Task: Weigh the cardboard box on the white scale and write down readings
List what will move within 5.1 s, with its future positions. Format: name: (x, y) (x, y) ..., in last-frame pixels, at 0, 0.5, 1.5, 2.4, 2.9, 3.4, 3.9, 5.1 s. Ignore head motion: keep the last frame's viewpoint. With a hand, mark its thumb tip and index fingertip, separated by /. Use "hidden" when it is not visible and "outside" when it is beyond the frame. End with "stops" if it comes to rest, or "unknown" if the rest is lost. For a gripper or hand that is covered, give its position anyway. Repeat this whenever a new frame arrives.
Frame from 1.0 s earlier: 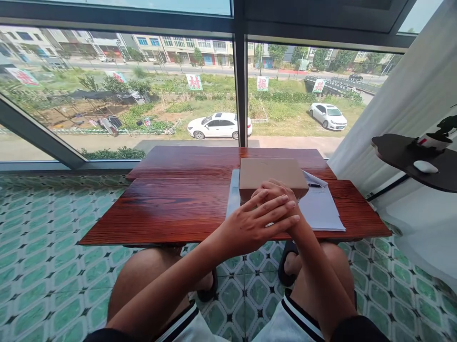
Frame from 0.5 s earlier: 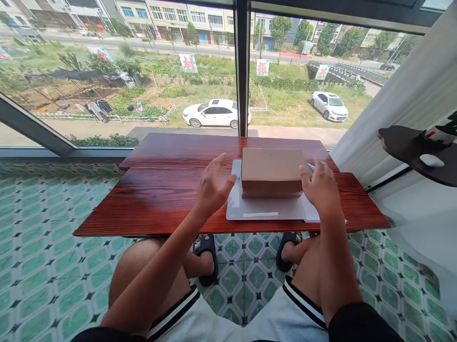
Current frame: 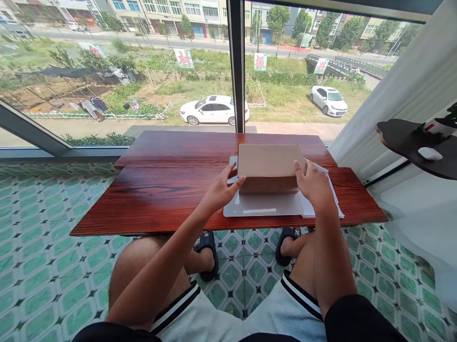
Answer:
brown cardboard box: (270, 168) (270, 168) (260, 163) (207, 152) (193, 158) (191, 163) (187, 169) (191, 170)
left hand: (246, 176)/(238, 162) (247, 178)/(243, 161) (234, 172)/(232, 158) (164, 151)/(170, 144) (147, 155)/(160, 154) (149, 158)/(156, 154) (143, 166)/(151, 161) (153, 170)/(152, 162)
right hand: (296, 163)/(301, 168) (295, 161)/(301, 169) (288, 156)/(294, 167) (235, 172)/(244, 159) (225, 182)/(236, 165) (222, 184)/(230, 167) (214, 193)/(224, 167) (232, 182)/(233, 167)

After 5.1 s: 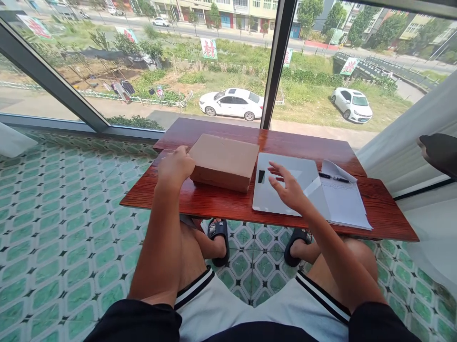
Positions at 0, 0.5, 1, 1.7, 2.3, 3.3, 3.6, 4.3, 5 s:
black pen: (333, 178) (333, 178) (333, 178) (333, 178) (338, 172) (388, 189) (387, 187) (383, 185) (383, 185)
left hand: (193, 155)/(190, 148) (218, 148)/(221, 127) (300, 199)/(318, 191) (349, 236)/(356, 227) (346, 237)/(354, 229) (344, 238)/(357, 228) stops
right hand: (268, 177)/(268, 163) (333, 163)/(330, 166) (347, 176)/(345, 175) (345, 178)/(341, 176) (341, 178)/(341, 177) (361, 177)/(363, 186) (355, 179)/(359, 188) stops

